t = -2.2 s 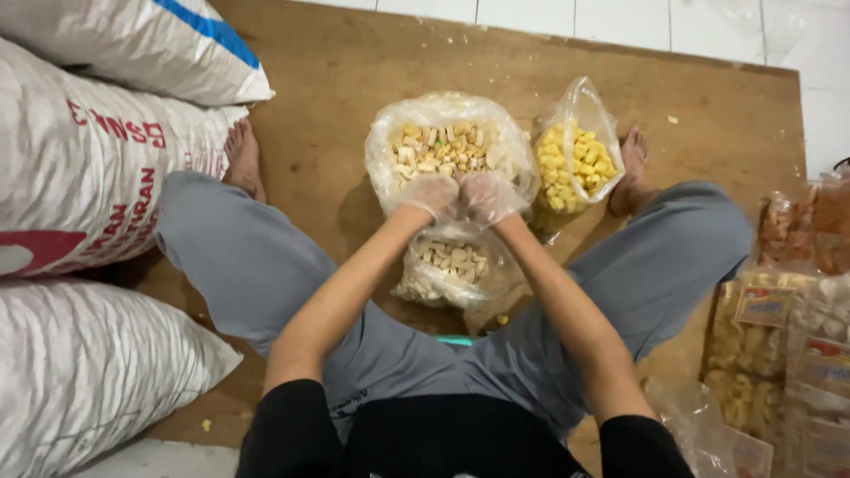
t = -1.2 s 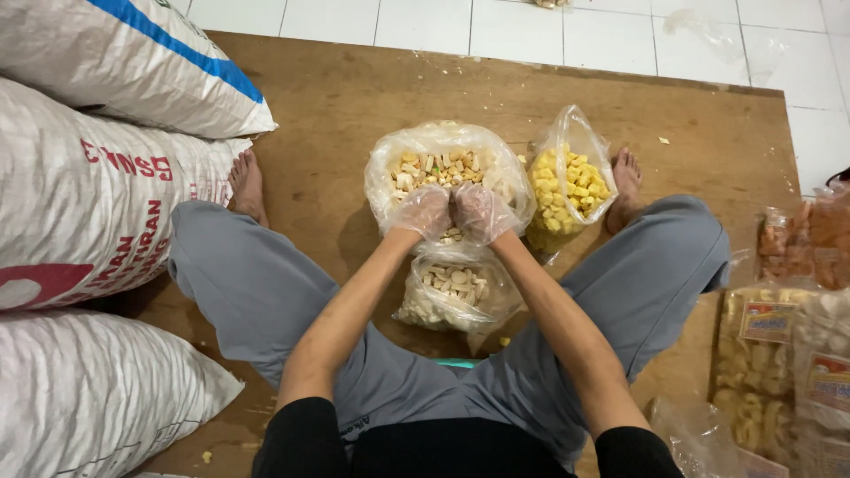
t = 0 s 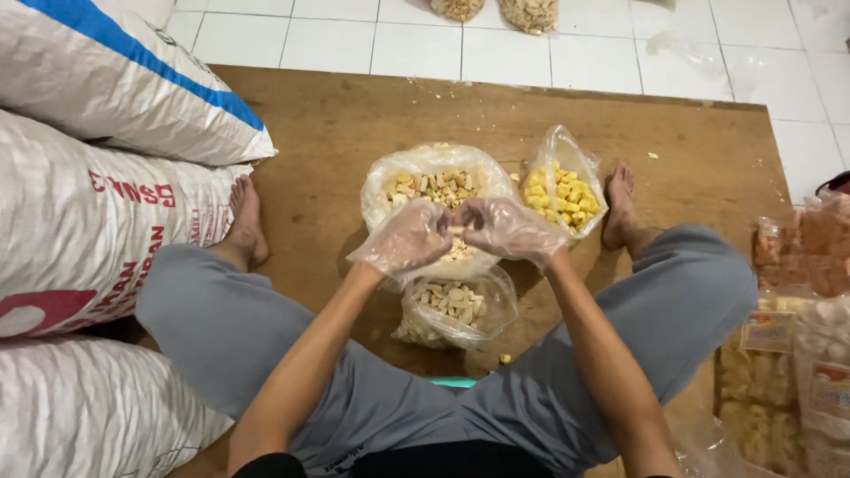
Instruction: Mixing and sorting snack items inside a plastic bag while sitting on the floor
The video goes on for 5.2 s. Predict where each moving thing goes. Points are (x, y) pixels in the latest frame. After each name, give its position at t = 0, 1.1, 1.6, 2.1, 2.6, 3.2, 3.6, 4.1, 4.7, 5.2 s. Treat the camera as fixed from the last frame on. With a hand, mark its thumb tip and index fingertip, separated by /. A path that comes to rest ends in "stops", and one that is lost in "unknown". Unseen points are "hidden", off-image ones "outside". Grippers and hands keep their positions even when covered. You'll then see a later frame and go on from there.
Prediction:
pale snack piece: hidden hidden (439, 229) (452, 203) hidden hidden hidden hidden hidden hidden
left hand: (449, 240)/(447, 239) (425, 228)/(421, 226) (436, 236)/(438, 229) (452, 208)/(447, 207) (448, 285)/(447, 272) (435, 235)/(435, 235) (442, 221)/(440, 222) (459, 231)/(451, 236) (451, 282)/(444, 276) (454, 276)/(442, 270)
right hand: (461, 240)/(458, 232) (444, 228)/(440, 218) (444, 229)/(452, 225) (451, 218)/(455, 207) (470, 287)/(478, 278) (444, 243)/(447, 237) (441, 226)/(444, 223) (454, 224)/(461, 223) (461, 276)/(467, 270) (478, 289)/(472, 276)

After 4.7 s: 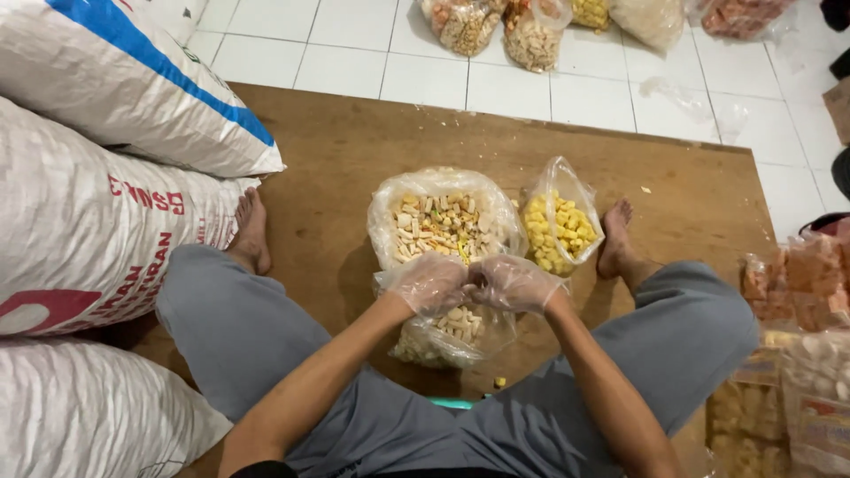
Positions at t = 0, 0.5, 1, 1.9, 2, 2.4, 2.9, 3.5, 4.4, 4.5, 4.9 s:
left hand: (457, 303)/(449, 297) (458, 297)/(446, 292) (431, 243)/(427, 238) (445, 251)/(447, 246) (452, 262)/(451, 256) (455, 303)/(445, 297) (436, 252)/(429, 232) (454, 223)/(437, 228) (445, 257)/(443, 242) (453, 252)/(449, 244) (453, 269)/(448, 267)
right hand: (469, 297)/(474, 292) (484, 311)/(478, 298) (454, 246)/(453, 233) (445, 247)/(454, 242) (451, 259)/(458, 252) (465, 283)/(465, 286) (448, 240)/(455, 220) (460, 224)/(469, 215) (463, 239)/(456, 240) (460, 235)/(453, 237) (460, 274)/(456, 267)

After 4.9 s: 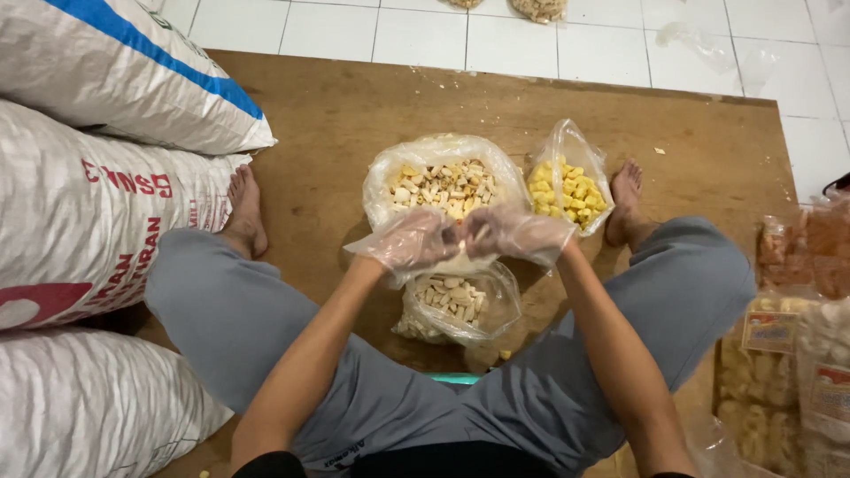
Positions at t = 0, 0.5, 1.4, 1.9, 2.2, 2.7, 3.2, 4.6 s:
left hand: (455, 246)/(451, 243) (415, 235)/(410, 232) (459, 294)/(459, 285) (455, 224)/(449, 225) (438, 230)/(432, 234) (431, 208)/(431, 207) (471, 251)/(469, 231) (436, 236)/(433, 238)
right hand: (463, 252)/(459, 244) (443, 230)/(434, 236) (468, 295)/(475, 286) (464, 234)/(469, 229) (448, 242)/(450, 227) (458, 232)/(462, 211) (466, 255)/(472, 246) (427, 249)/(437, 241)

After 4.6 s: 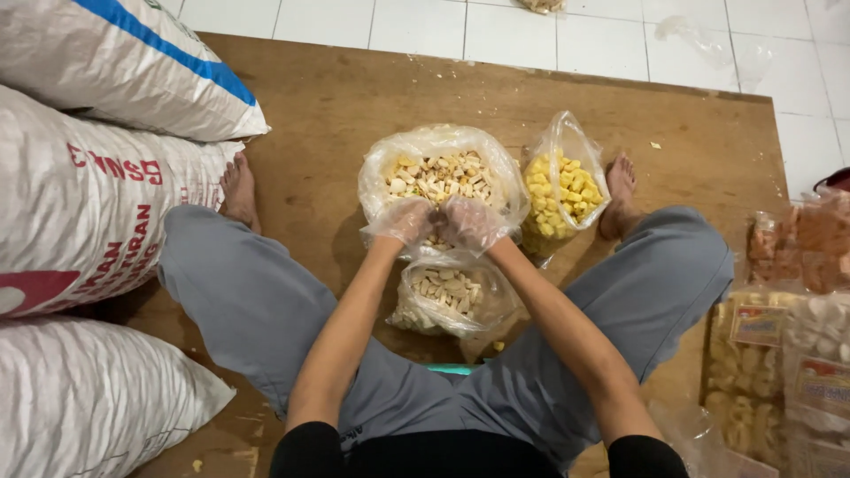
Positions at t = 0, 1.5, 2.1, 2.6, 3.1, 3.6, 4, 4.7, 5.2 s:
left hand: (432, 224)/(428, 227) (446, 215)/(436, 213) (454, 240)/(452, 240) (440, 223)/(439, 217) (453, 218)/(447, 222) (454, 240)/(446, 240) (459, 235)/(452, 234) (453, 241)/(443, 237) (452, 232)/(440, 235)
right hand: (423, 237)/(433, 229) (445, 226)/(453, 225) (469, 249)/(476, 243) (463, 230)/(468, 226) (450, 220)/(453, 210) (461, 241)/(479, 237) (461, 228)/(471, 230) (456, 238)/(465, 232) (468, 237)/(471, 235)

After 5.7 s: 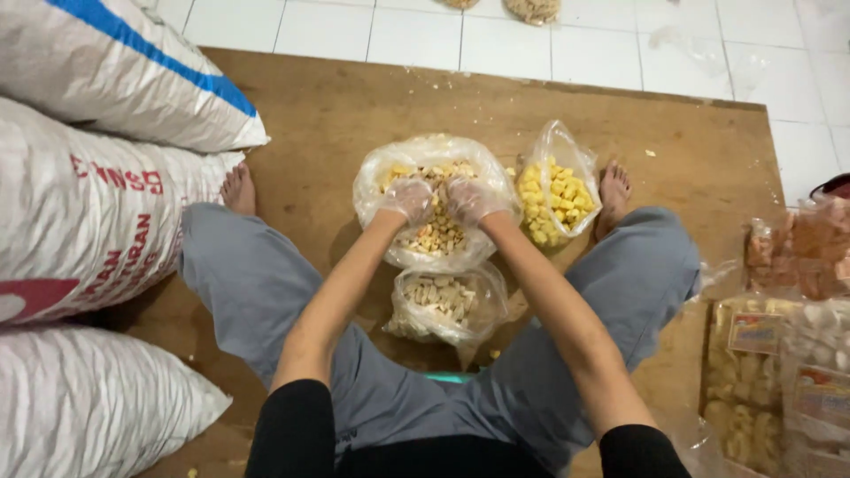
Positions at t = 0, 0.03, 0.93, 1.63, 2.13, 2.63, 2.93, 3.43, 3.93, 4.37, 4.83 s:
left hand: (432, 204)/(424, 203) (430, 203)/(424, 203) (447, 220)/(439, 220) (423, 217)/(419, 219) (438, 210)/(430, 205) (435, 194)/(428, 199) (434, 193)/(424, 197) (446, 276)/(440, 273) (435, 222)/(426, 229) (437, 232)/(430, 231) (442, 283)/(435, 274)
right hand: (451, 204)/(452, 199) (450, 203)/(453, 198) (460, 226)/(457, 218) (456, 224)/(445, 214) (438, 215)/(442, 204) (431, 204)/(435, 190) (438, 197)/(443, 186) (455, 276)/(459, 265) (438, 242)/(446, 234) (446, 239)/(450, 234) (462, 272)/(461, 271)

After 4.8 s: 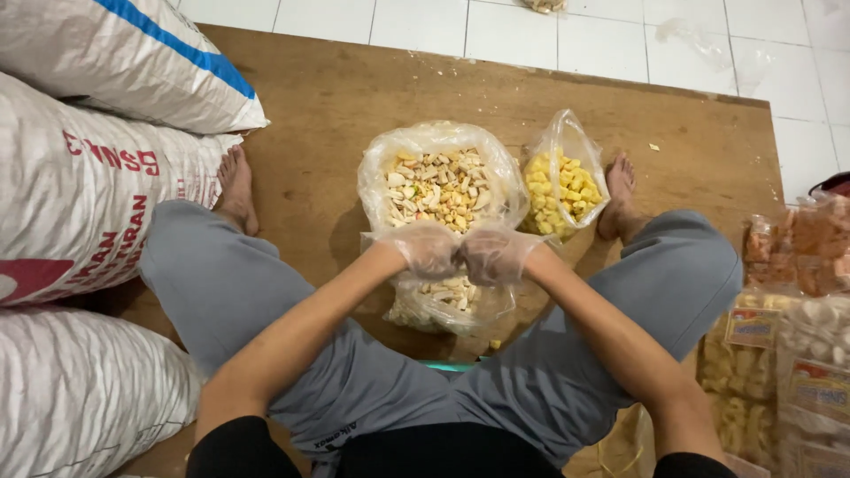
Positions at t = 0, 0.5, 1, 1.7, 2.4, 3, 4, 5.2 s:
left hand: (450, 276)/(441, 268) (430, 214)/(429, 208) (448, 214)/(439, 215) (456, 255)/(452, 252) (449, 228)/(439, 228) (454, 252)/(450, 243) (423, 202)/(419, 205) (512, 264)/(501, 266)
right hand: (471, 266)/(469, 265) (444, 207)/(450, 204) (459, 217)/(472, 214) (481, 261)/(479, 251) (463, 250)/(464, 234) (480, 281)/(471, 258) (430, 207)/(436, 201) (453, 181)/(458, 172)

